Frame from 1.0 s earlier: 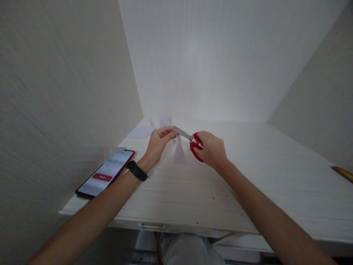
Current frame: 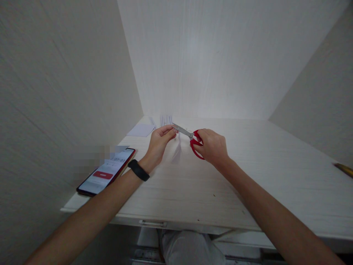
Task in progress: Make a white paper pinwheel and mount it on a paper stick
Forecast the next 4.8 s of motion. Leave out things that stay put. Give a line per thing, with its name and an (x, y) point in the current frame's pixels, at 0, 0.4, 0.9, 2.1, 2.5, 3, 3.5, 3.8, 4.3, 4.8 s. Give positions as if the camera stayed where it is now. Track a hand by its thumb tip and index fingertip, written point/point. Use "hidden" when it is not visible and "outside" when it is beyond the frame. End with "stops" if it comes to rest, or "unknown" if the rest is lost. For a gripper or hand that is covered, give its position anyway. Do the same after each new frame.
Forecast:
red-handled scissors: (191, 136) (197, 130) (204, 126) (192, 134) (194, 132) (196, 131) (197, 132) (201, 132) stops
creased white paper square: (177, 148) (179, 147) (178, 148) (183, 161) (185, 162) (184, 161) (180, 150) (179, 145) (182, 152) (183, 156)
left hand: (178, 130)/(179, 129) (179, 128)/(179, 128) (181, 131)/(181, 132) (186, 142)/(186, 138) (188, 143)/(187, 138) (187, 142)/(187, 136) (175, 133)/(174, 130) (171, 131)/(170, 128) (176, 128)/(178, 133) (184, 145)/(183, 143)
right hand: (195, 140)/(196, 138) (200, 135)/(201, 134) (199, 124)/(196, 135) (186, 147)/(187, 141) (189, 141)/(189, 140) (190, 139)/(191, 139) (191, 140)/(191, 140) (194, 139)/(194, 137) stops

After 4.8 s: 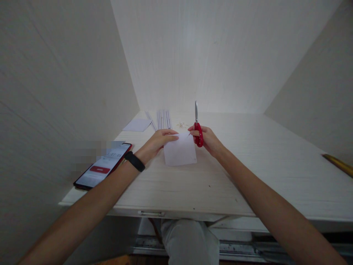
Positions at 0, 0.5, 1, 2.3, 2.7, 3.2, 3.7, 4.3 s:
red-handled scissors: (197, 124) (195, 126) (192, 127) (194, 126) (192, 127) stops
creased white paper square: (180, 149) (181, 152) (184, 158) (181, 156) stops
left hand: (180, 138)/(180, 137) (181, 138)/(182, 137) (185, 144)/(185, 141) (185, 139)/(183, 139) stops
right hand: (191, 133)/(189, 131) (189, 135)/(187, 133) (187, 136)/(185, 136) (188, 134)/(186, 132) (186, 136)/(185, 134) stops

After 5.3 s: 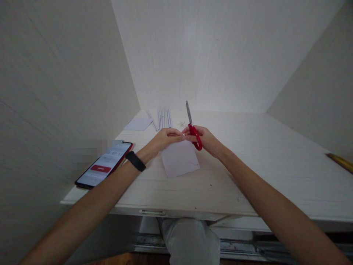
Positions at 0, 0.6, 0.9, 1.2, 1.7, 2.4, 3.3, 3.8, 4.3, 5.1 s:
left hand: (187, 138)/(184, 140) (187, 136)/(183, 137) (187, 136)/(184, 138) (186, 136)/(183, 138) (186, 135)/(183, 138) (186, 135)/(182, 138) (186, 135)/(183, 139) (184, 134)/(182, 135) (185, 133)/(182, 135) (186, 134)/(182, 132)

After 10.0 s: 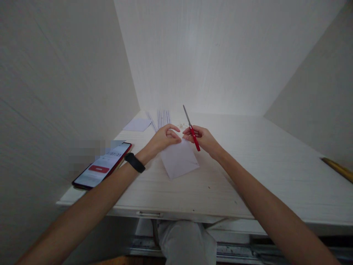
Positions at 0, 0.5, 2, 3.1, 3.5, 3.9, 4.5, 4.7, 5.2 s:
red-handled scissors: (191, 128) (188, 131) (198, 123) (190, 129) stops
creased white paper square: (179, 158) (179, 160) (181, 150) (182, 156) stops
left hand: (183, 141)/(180, 132) (184, 143)/(181, 134) (182, 134)/(184, 132) (186, 137)/(184, 137) (186, 137)/(184, 138) (186, 137)/(183, 138) stops
right hand: (184, 138)/(184, 135) (182, 142)/(183, 137) (189, 131)/(190, 128) (182, 140)/(187, 138) stops

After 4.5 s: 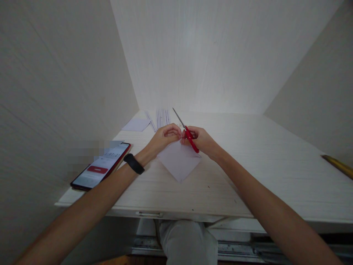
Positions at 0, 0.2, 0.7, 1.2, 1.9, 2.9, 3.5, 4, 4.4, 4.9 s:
red-handled scissors: (186, 130) (187, 129) (187, 129) (189, 126) (186, 128) (195, 122) (192, 123) (191, 123) (191, 124) (190, 126)
left hand: (183, 136)/(181, 135) (183, 136)/(181, 137) (182, 135)/(181, 136) (182, 137)/(180, 130) (180, 137)/(181, 129) (181, 134)/(178, 122) (182, 135)/(179, 126) (183, 136)/(179, 129) (184, 137)/(180, 130) (185, 140)/(182, 131)
right hand: (180, 142)/(183, 139) (180, 141)/(184, 138) (181, 141)/(184, 137) (183, 136)/(185, 134) (183, 136)/(184, 133) (186, 132)/(186, 128) (183, 136)/(186, 131) (183, 136)/(185, 131) stops

